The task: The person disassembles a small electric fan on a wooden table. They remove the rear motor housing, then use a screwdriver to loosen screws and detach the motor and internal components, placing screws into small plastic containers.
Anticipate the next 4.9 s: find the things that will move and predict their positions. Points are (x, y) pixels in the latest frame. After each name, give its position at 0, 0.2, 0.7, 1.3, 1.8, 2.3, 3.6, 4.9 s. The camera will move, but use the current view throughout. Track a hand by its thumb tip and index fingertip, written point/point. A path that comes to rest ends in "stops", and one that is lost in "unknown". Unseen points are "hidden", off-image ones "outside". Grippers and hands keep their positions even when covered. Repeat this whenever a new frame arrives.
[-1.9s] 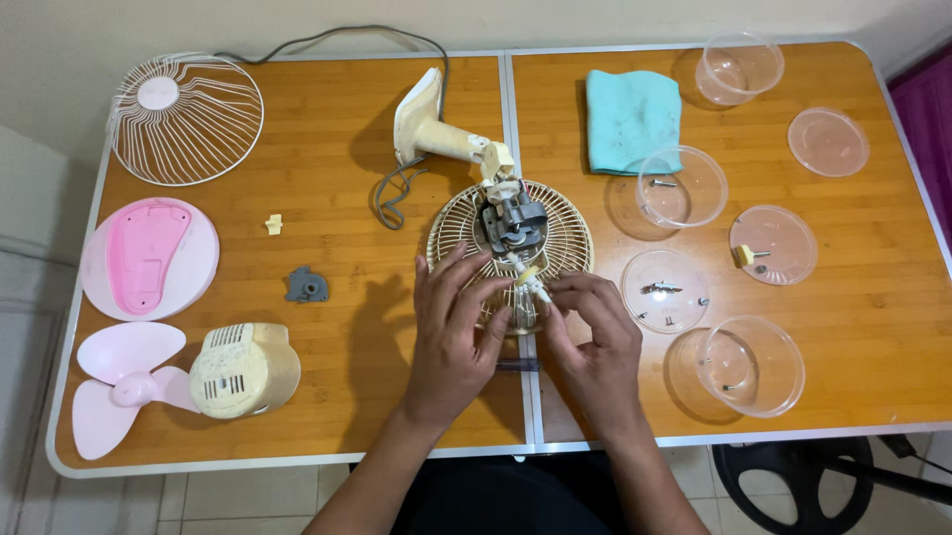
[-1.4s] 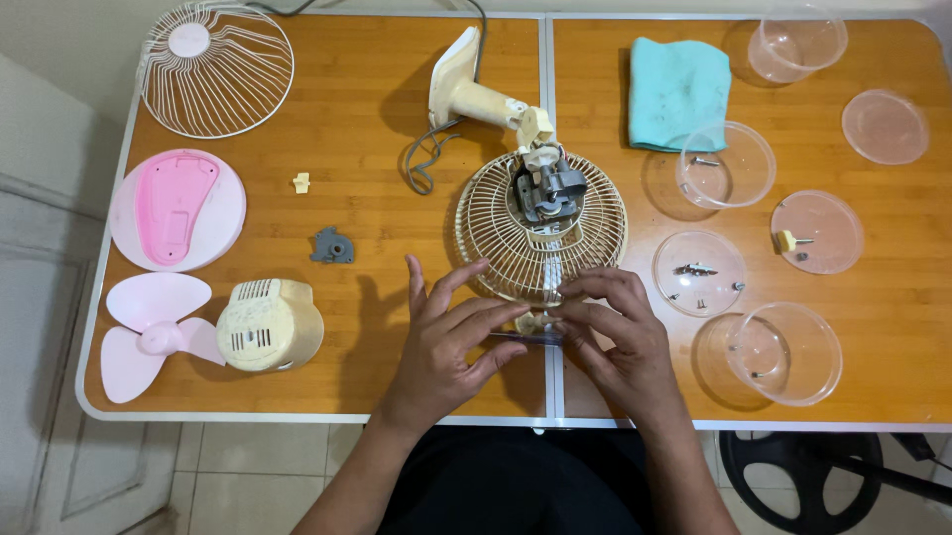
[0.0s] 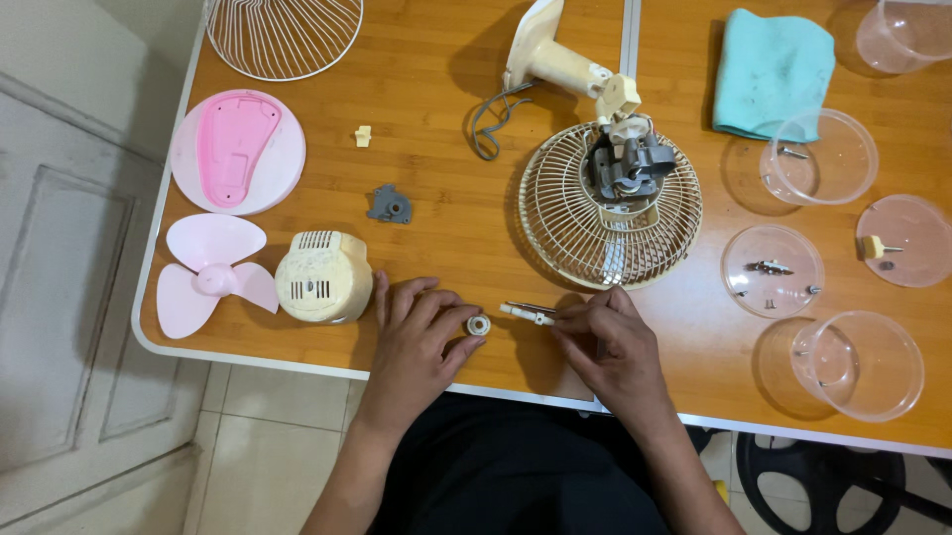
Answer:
small round cream gear: (478, 324) (467, 298) (452, 259) (437, 222) (388, 162) (399, 149) (403, 154) (410, 158)
white plastic gear shaft: (527, 314) (524, 297) (494, 261) (482, 226) (449, 173) (428, 156) (426, 164) (426, 166)
left hand: (481, 341)/(476, 314) (473, 311)/(464, 284) (456, 273)/(446, 246) (442, 237)/(429, 204) (385, 177)/(388, 153) (398, 163)/(400, 144) (400, 168)/(402, 148) (444, 221)/(438, 165)
right hand: (555, 336)/(559, 324) (548, 320)/(554, 310) (512, 284)/(517, 276) (494, 247)/(505, 244) (449, 183)/(461, 183) (419, 176)/(426, 171) (413, 202)/(412, 174) (473, 240)/(469, 198)

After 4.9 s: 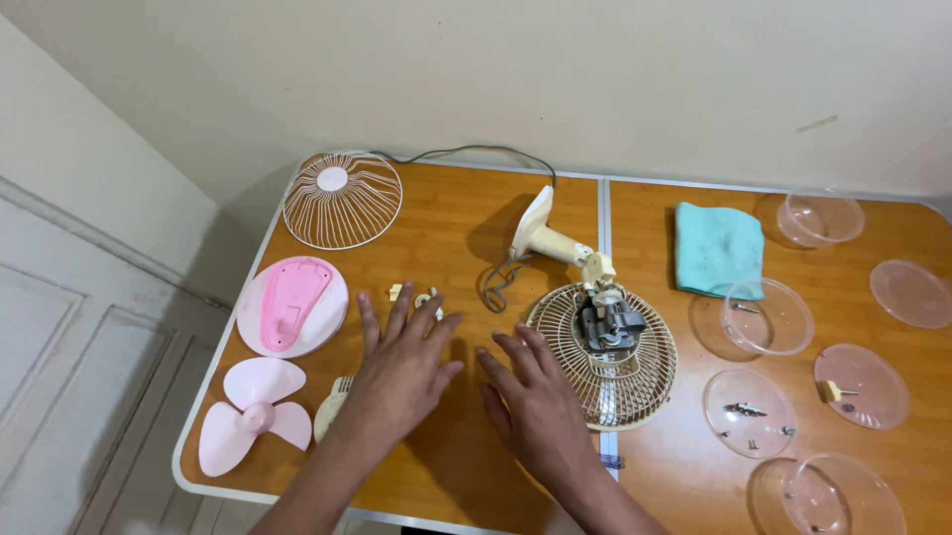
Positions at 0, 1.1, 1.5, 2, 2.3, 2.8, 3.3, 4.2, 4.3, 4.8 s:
cream fan body with motor, rear grille and stand: (604, 320) (604, 320) (604, 320) (610, 313) (610, 312) (612, 314) (612, 316) (609, 307) (611, 303) (618, 288)
left hand: (457, 368)/(454, 316) (575, 400)/(569, 353) (579, 355)/(560, 309) (580, 372)/(565, 327) (564, 341)/(551, 298) (593, 370)/(560, 302) (598, 408)/(568, 324) (596, 429)/(586, 361) (596, 422)/(585, 356) (599, 409)/(591, 345)
right hand: (485, 390)/(482, 351) (620, 449)/(635, 413) (601, 428)/(643, 383) (620, 402)/(657, 361) (596, 419)/(673, 355) (608, 421)/(672, 355) (639, 422)/(676, 342) (706, 371)/(698, 328) (706, 368)/(701, 324) (702, 356)/(704, 315)

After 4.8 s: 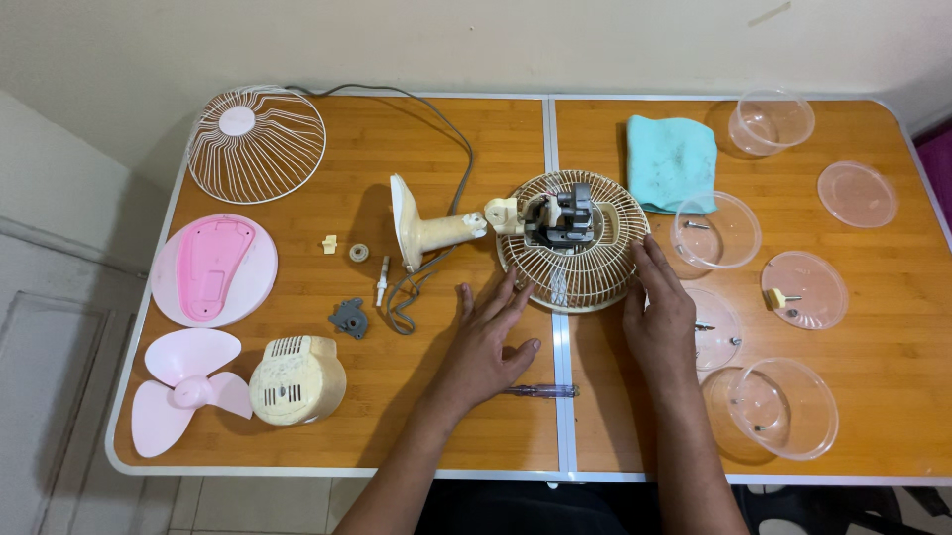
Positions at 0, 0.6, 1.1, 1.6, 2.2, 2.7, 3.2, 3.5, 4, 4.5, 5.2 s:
purple-handled screwdriver: (531, 389) (531, 389) (531, 389) (529, 389) (527, 327) (500, 276) (480, 218) (480, 211) stops
left hand: (539, 345)/(529, 283) (441, 331)/(435, 297) (512, 309)/(510, 258) (508, 353)/(519, 330) (518, 354)/(522, 320) (487, 295)/(496, 268) (461, 223)/(465, 207) stops
right hand: (636, 282)/(636, 241) (565, 311)/(550, 284) (524, 392)/(522, 363) (546, 404)/(544, 374) (515, 366)/(522, 352) (529, 316)/(524, 297) (566, 247)/(580, 203) (564, 236)/(578, 194) (570, 229)/(575, 193) stops

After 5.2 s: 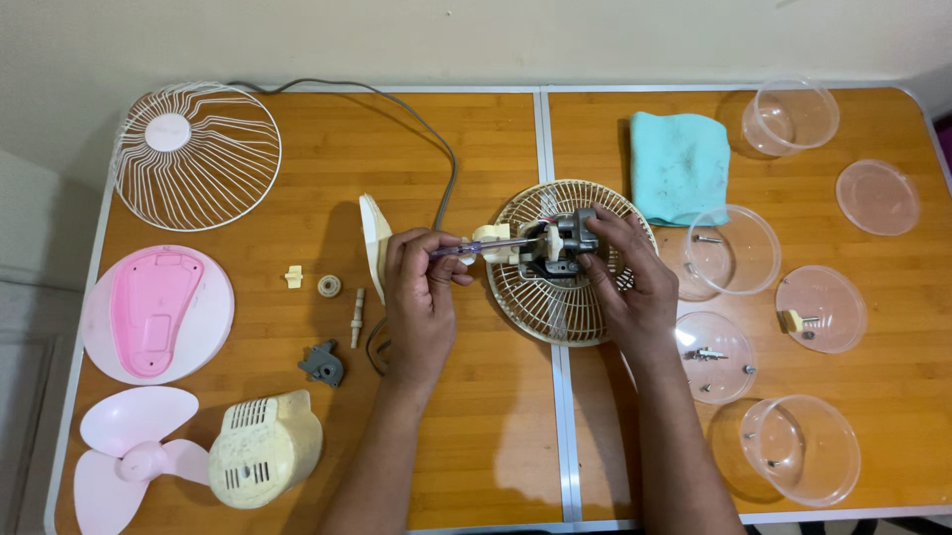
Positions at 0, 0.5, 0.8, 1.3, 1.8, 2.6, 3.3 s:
left hand: (452, 252)/(458, 240) (449, 250)/(454, 237) (450, 251)/(455, 238) (455, 250)/(460, 236) (459, 253)/(462, 237) (460, 254)/(463, 235) (465, 245)/(475, 225)

